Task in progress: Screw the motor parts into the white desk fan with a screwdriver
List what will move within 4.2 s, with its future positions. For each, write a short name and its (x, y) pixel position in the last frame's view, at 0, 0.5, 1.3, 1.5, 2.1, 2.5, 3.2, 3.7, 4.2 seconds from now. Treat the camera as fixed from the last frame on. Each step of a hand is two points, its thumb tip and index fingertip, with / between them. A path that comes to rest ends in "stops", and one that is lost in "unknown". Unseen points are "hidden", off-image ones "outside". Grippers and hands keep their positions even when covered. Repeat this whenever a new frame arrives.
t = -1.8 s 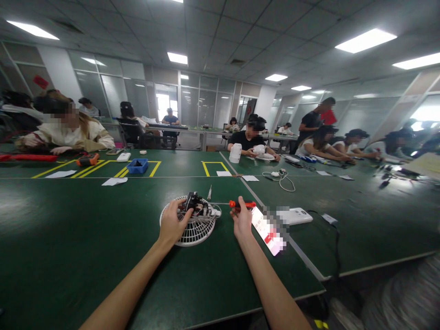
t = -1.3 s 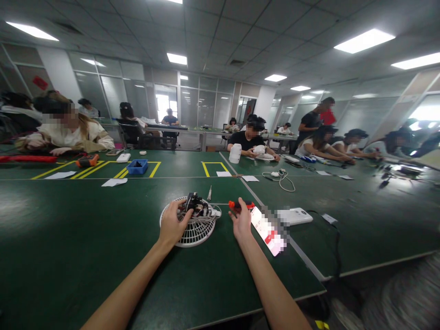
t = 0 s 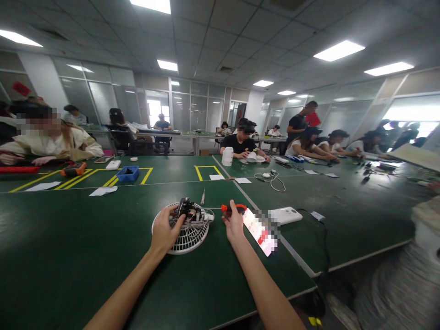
left hand: (183, 215)/(178, 207) (182, 214)/(177, 209) (189, 207)/(178, 211) stops

